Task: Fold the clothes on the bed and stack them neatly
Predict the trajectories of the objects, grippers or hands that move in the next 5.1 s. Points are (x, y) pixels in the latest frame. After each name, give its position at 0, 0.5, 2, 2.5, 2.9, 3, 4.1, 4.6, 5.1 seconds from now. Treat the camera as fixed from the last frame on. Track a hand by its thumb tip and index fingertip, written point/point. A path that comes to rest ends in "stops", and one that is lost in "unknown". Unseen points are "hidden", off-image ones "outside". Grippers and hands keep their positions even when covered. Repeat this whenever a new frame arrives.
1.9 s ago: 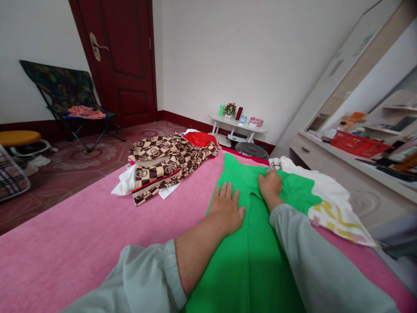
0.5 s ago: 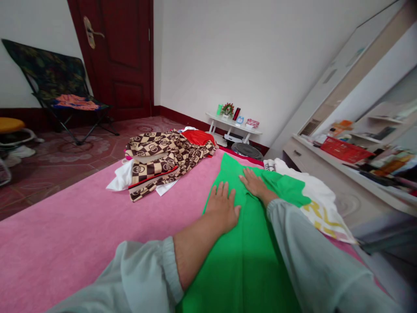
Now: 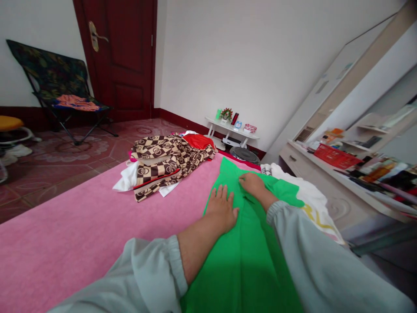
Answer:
green buttoned shirt: (244, 237) (239, 232) (250, 237) (248, 250) (240, 263) (239, 266) (239, 264) (244, 260) (235, 255)
right hand: (239, 180)/(238, 178) (221, 166)/(221, 166) (282, 198)/(288, 201) (260, 177)/(265, 173) (281, 258)/(283, 245) (295, 297)/(297, 282) outside outside outside

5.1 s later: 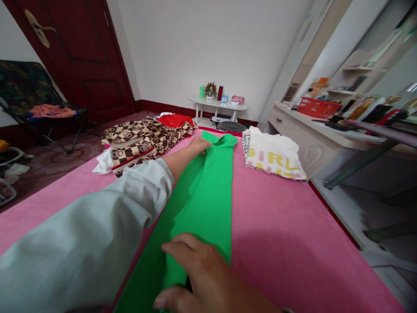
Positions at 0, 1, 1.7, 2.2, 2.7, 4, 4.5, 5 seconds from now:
green buttoned shirt: (203, 200) (198, 213) (200, 211) (197, 215) (201, 207) (210, 194) (214, 193) (217, 191)
left hand: (213, 145)/(211, 146) (182, 231)/(194, 216) outside outside (155, 264)/(159, 271) (223, 172)/(224, 163) stops
right hand: (155, 310)/(158, 249) (188, 252)/(198, 262) (215, 257)/(226, 271) (209, 259)/(216, 276) (177, 303)/outside (223, 155)/(220, 153) unknown

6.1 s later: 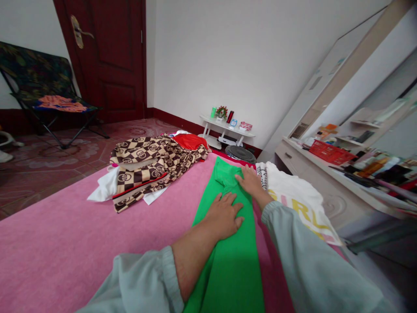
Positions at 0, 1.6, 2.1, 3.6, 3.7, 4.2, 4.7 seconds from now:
green buttoned shirt: (231, 237) (231, 237) (228, 240) outside outside (222, 241) (231, 248)
left hand: (244, 220)/(244, 206) (244, 218)/(244, 206) (232, 200)/(234, 193) unknown
right hand: (237, 176)/(242, 168) (248, 173)/(252, 164) (240, 206)/(245, 191) unknown

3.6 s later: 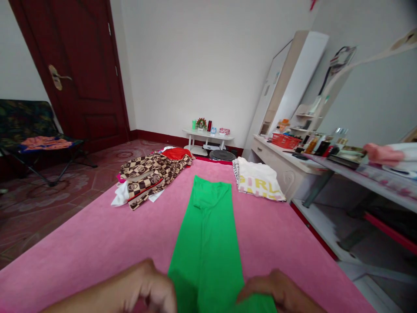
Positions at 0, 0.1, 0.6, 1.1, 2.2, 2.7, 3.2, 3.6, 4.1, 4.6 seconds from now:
green buttoned shirt: (208, 243) (211, 240) (209, 216) (213, 215) (213, 215) (207, 212) (207, 210) (184, 185) (208, 227) (210, 230)
left hand: outside (178, 251)/(180, 260) (200, 187)/(197, 176) (216, 204)/(219, 192) (221, 205)/(213, 191) (199, 246)/(203, 230) (189, 234)/(184, 234) (176, 198)/(172, 202) outside/(246, 295) (185, 199)/(186, 200)
right hand: (244, 289)/(234, 296) (241, 245)/(232, 255) (224, 192)/(223, 183) (209, 192)/(211, 182) (215, 190)/(219, 183) (189, 188)/(197, 189) (192, 192)/(191, 188) (199, 166)/(197, 166) (248, 210)/(252, 204) (181, 238)/(179, 218)

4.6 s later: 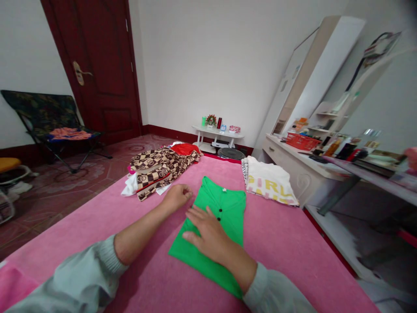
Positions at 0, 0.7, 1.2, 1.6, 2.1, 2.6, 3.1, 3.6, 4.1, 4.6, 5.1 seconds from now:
green buttoned shirt: (215, 228) (216, 225) (215, 225) (210, 225) (208, 227) (206, 225) (208, 233) (214, 232) stops
left hand: (191, 194)/(192, 195) (209, 180)/(204, 180) (204, 184)/(198, 188) (203, 189)/(198, 189) (198, 189)/(198, 187) (207, 193)/(207, 191) (208, 194)/(207, 186) (208, 195)/(207, 189) (216, 228)/(210, 207) (210, 237)/(204, 213) (188, 226)/(182, 226)
right hand: (185, 233)/(184, 213) (178, 245)/(180, 219) (182, 239)/(179, 222) (211, 180)/(208, 179) (208, 178)/(208, 180) (211, 171)/(209, 174) (210, 179)/(208, 180) (248, 181)/(247, 178) (224, 196)/(222, 187) (235, 197)/(241, 190) (239, 214)/(248, 225)

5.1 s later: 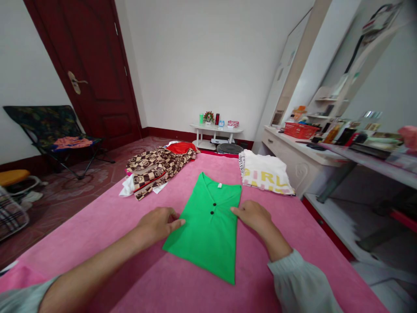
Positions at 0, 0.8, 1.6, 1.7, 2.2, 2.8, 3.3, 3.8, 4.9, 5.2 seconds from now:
green buttoned shirt: (208, 223) (220, 227) (246, 207) (261, 191) (271, 166) (269, 172) (264, 172) (268, 173) stops
left hand: (183, 221)/(177, 222) (213, 224)/(220, 221) (213, 188)/(211, 181) (213, 193)/(210, 185) (214, 194)/(211, 186) unknown

